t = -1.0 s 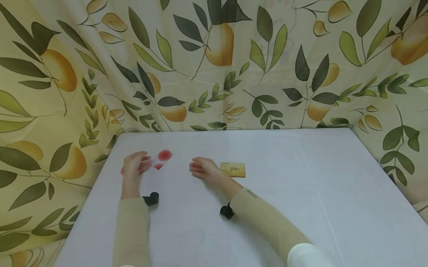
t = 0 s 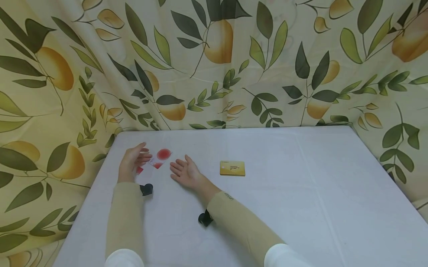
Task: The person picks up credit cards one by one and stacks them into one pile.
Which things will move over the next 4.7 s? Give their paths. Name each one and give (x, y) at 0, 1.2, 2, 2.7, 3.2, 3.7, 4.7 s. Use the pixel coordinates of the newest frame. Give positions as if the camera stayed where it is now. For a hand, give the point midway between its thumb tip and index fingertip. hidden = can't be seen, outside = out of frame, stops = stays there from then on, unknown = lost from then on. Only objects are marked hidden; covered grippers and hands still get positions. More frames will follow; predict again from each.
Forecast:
white card with red circles: (160, 158) (167, 159) (168, 159) (169, 161) (172, 162) (175, 165) (188, 164)
left hand: (155, 147) (163, 151) (164, 151) (166, 154) (168, 158) (176, 162) (189, 164)
right hand: (188, 158) (190, 156) (190, 155) (191, 155) (193, 156) (192, 160) (202, 164)

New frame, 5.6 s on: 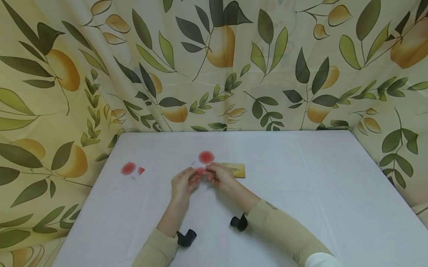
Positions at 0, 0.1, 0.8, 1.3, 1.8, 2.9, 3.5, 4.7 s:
white card with red circles: (203, 162) (203, 162) (206, 165) (212, 170) (219, 170) (233, 168) stops
left hand: (202, 168) (203, 168) (205, 170) (209, 173) (216, 170) (229, 166) stops
right hand: (215, 165) (215, 165) (221, 163) (231, 165) (238, 168) (251, 166) stops

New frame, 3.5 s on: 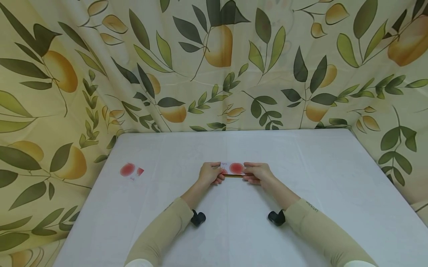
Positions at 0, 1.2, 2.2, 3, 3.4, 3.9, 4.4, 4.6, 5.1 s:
left hand: (230, 166) (230, 167) (229, 167) (204, 162) (175, 157) (137, 157) (118, 158) stops
right hand: (251, 167) (251, 167) (251, 167) (234, 164) (216, 165) (198, 169) (183, 170) (178, 171) (171, 172)

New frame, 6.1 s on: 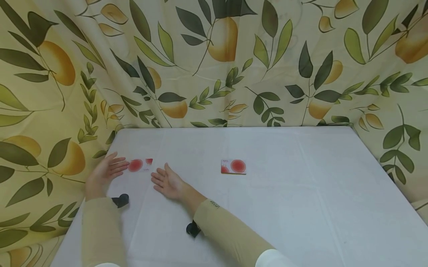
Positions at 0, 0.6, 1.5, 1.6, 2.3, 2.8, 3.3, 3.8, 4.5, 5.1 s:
white card with red circles: (140, 165) (147, 165) (151, 164) (152, 164) (156, 165) (161, 167) (166, 162) (176, 157) (188, 159) (206, 176)
left hand: (131, 155) (137, 155) (141, 156) (140, 156) (145, 161) (154, 164) (163, 162) (172, 159) (184, 159) (201, 170)
right hand: (169, 167) (174, 163) (179, 160) (179, 160) (183, 159) (184, 161) (186, 160) (194, 158) (207, 161) (219, 166)

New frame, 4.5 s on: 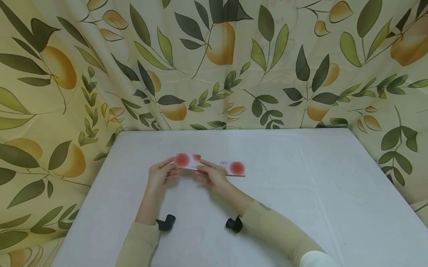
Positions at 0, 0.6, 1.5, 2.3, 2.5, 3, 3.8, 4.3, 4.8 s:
white card with red circles: (187, 161) (205, 177) (214, 184) (216, 169) (218, 173) (222, 183) (225, 173) (228, 168) (232, 167)
left hand: (183, 161) (199, 171) (210, 175) (217, 175) (218, 177) (219, 183) (221, 174) (227, 171) (230, 166)
right hand: (206, 163) (218, 167) (225, 180) (230, 169) (231, 168) (235, 172) (240, 166) (245, 166) (251, 166)

